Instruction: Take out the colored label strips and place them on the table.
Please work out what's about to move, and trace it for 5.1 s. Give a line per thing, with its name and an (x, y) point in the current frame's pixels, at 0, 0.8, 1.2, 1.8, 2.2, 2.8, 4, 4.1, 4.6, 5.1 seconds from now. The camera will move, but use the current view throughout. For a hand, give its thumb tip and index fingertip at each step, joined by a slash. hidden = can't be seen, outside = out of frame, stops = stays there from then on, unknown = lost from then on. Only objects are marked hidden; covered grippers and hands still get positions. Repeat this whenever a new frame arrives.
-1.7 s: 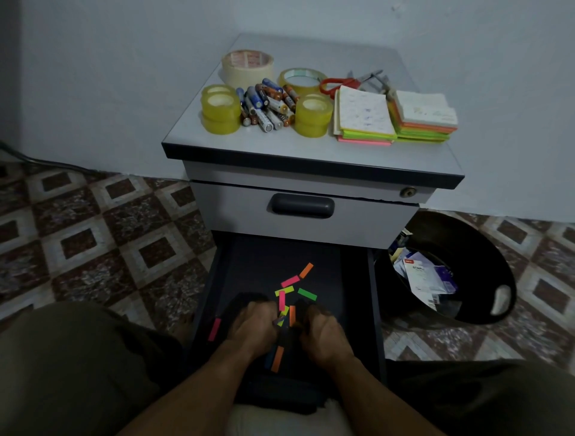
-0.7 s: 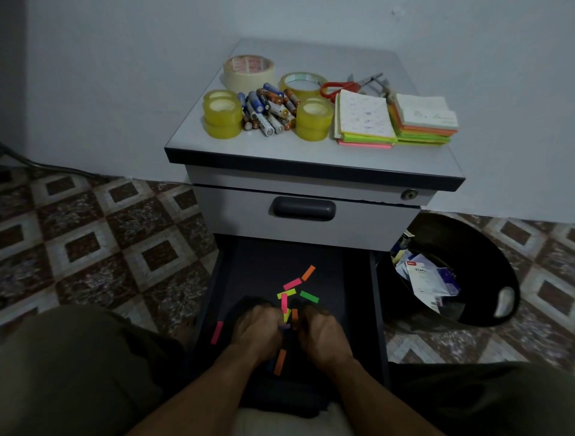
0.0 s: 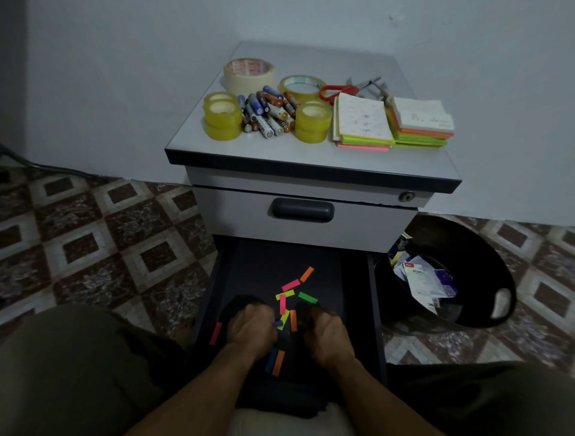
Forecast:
blue-topped stack of label strips: hidden (304, 254) (340, 159) (355, 154) (345, 158) (353, 158) (360, 158) stops
orange-topped stack of label strips: hidden (322, 263) (381, 157) (370, 155) (372, 155) (365, 156) (372, 157) stops
green-topped stack of label strips: hidden (241, 357) (241, 357) (241, 357) (241, 357) (241, 357) (241, 357) (243, 353) (251, 337) (255, 336)
orange-topped stack of label strips: (279, 363) (279, 363) (279, 363) (279, 363) (279, 363) (279, 363) (279, 363) (279, 363) (273, 355) (276, 346)
left hand: (275, 323)/(273, 324) (305, 264)/(302, 261) (345, 174)/(340, 170) (356, 153)/(343, 145) (360, 149)/(345, 144) (360, 141)/(353, 144) (243, 346)/(233, 334) (239, 348)/(235, 335) (248, 337)/(243, 324) (246, 341)/(243, 325)
right hand: (304, 328)/(304, 317) (328, 278)/(334, 273) (389, 174)/(396, 170) (379, 162)/(393, 163) (382, 164)/(389, 161) (380, 157)/(386, 154) (290, 337)/(287, 335) (286, 353)/(277, 345) (269, 352)/(269, 336) (281, 338)/(280, 332)

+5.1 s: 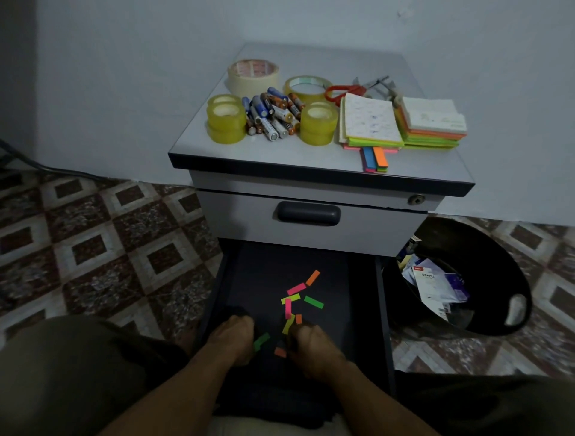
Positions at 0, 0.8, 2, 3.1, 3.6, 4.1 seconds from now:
green-topped stack of label strips: (261, 342) (268, 337) hidden hidden hidden (291, 318)
left hand: (251, 346)/(248, 329) (262, 339)/(260, 328) (237, 324)/(240, 321) (265, 333)/(261, 327) (277, 334)/(283, 331) (287, 322)/(289, 320)
right hand: (287, 344)/(286, 338) (285, 348)/(286, 336) (296, 336)/(298, 329) (299, 330)/(300, 318) (297, 315)/(298, 312) (314, 305)/(316, 294)

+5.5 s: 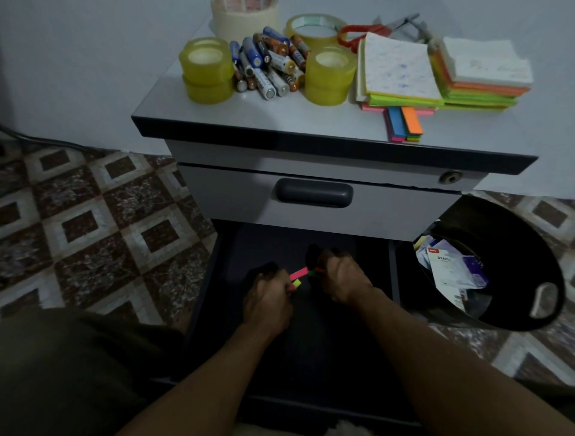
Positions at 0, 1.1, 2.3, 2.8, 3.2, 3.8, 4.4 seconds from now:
green-topped stack of label strips: (294, 286) (289, 296) (288, 307) (284, 305) (286, 305) (287, 305) (288, 316)
orange-topped stack of label strips: hidden (303, 290) (309, 308) (308, 306) hidden hidden (298, 314)
left hand: (284, 294)/(290, 286) (278, 302)/(283, 303) (276, 310)/(278, 310) (279, 306)/(277, 305) (282, 305)/(277, 305) (283, 305)/(279, 306) (285, 315)/(284, 318)
right hand: (319, 279)/(322, 262) (309, 291)/(310, 281) (306, 296)/(306, 302) (305, 295)/(311, 311) (304, 298)/(309, 300) (304, 312)/(306, 302) (308, 319)/(301, 312)

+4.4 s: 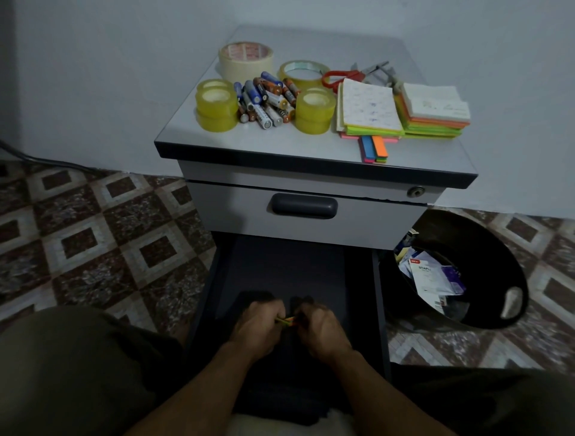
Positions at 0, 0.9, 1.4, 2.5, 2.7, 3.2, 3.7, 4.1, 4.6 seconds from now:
green-topped stack of label strips: (282, 321) (280, 322) (284, 318) (283, 316) (285, 310) (291, 294) (297, 276) (302, 239) (333, 135)
orange-topped stack of label strips: (292, 320) (291, 322) (295, 316) hidden hidden hidden (305, 280) (314, 257) (399, 139)
left hand: (279, 320)/(279, 322) (275, 325)/(285, 329) (274, 318)/(277, 320) (283, 317)/(280, 326) (284, 320)/(280, 327) (277, 317)/(279, 326) (295, 288)/(296, 283) (301, 259)/(301, 253) (339, 147)/(321, 140)
right hand: (301, 324)/(295, 318) (296, 319)/(298, 312) (299, 310)/(304, 310) (289, 322)/(293, 317) (290, 322)/(291, 313) (292, 316)/(287, 305) (302, 285)/(306, 290) (317, 269)/(319, 273) (406, 159)/(415, 160)

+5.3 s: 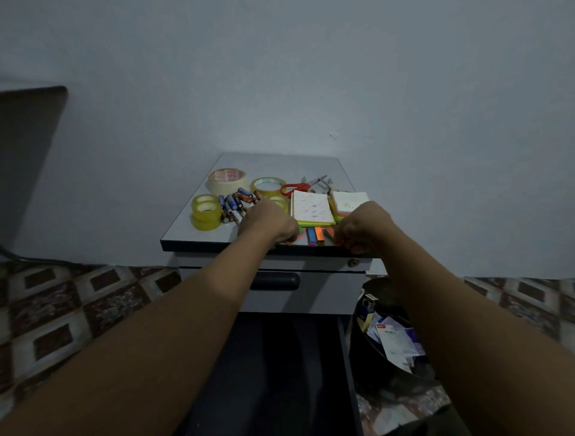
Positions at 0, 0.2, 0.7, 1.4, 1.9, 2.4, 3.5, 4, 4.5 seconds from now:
grey drawer with dark interior: (270, 381) (270, 381) (270, 381) (270, 381) (267, 397) (268, 383) (270, 353) (272, 342) (272, 327)
left hand: (297, 237)/(276, 226) (298, 235)/(288, 232) (298, 232)/(294, 234) (272, 259)/(274, 262) (204, 359)/(191, 345) (197, 356)/(193, 356) (241, 366)/(231, 351) (246, 341)/(248, 346) (249, 317)/(255, 318)
right hand: (331, 238)/(342, 235) (332, 234)/(342, 233) (331, 233)/(340, 233) (329, 243)/(327, 255) (339, 382)/(349, 370) (344, 373)/(349, 360) (303, 360)/(315, 360) (300, 365)/(291, 360) (293, 342)/(284, 335)

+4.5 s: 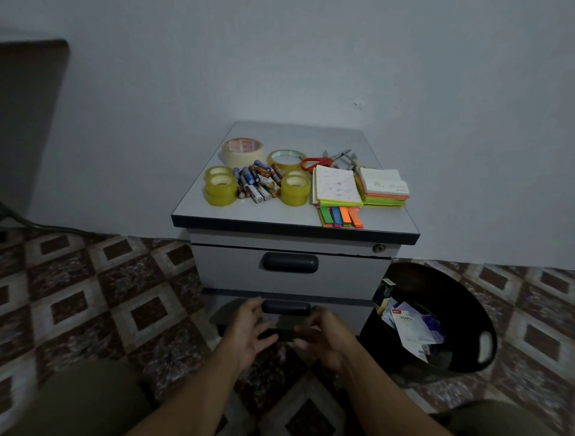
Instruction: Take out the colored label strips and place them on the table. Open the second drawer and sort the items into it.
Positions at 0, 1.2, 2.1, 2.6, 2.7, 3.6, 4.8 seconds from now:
grey drawer with cardboard dividers: (290, 271) (290, 271) (289, 280) (288, 289) (288, 292) (281, 330) (278, 353)
left hand: (263, 299)/(269, 300) (271, 331)/(256, 299) (199, 251)/(192, 241) (194, 259)/(195, 269) (199, 251)/(198, 262) (241, 322)/(236, 337) (273, 359)/(267, 363)
right hand: (308, 327)/(299, 318) (298, 290)/(291, 267) (380, 268)/(399, 266) (383, 270)/(393, 273) (373, 273)/(379, 270) (330, 323)/(340, 335) (320, 371)/(323, 376)

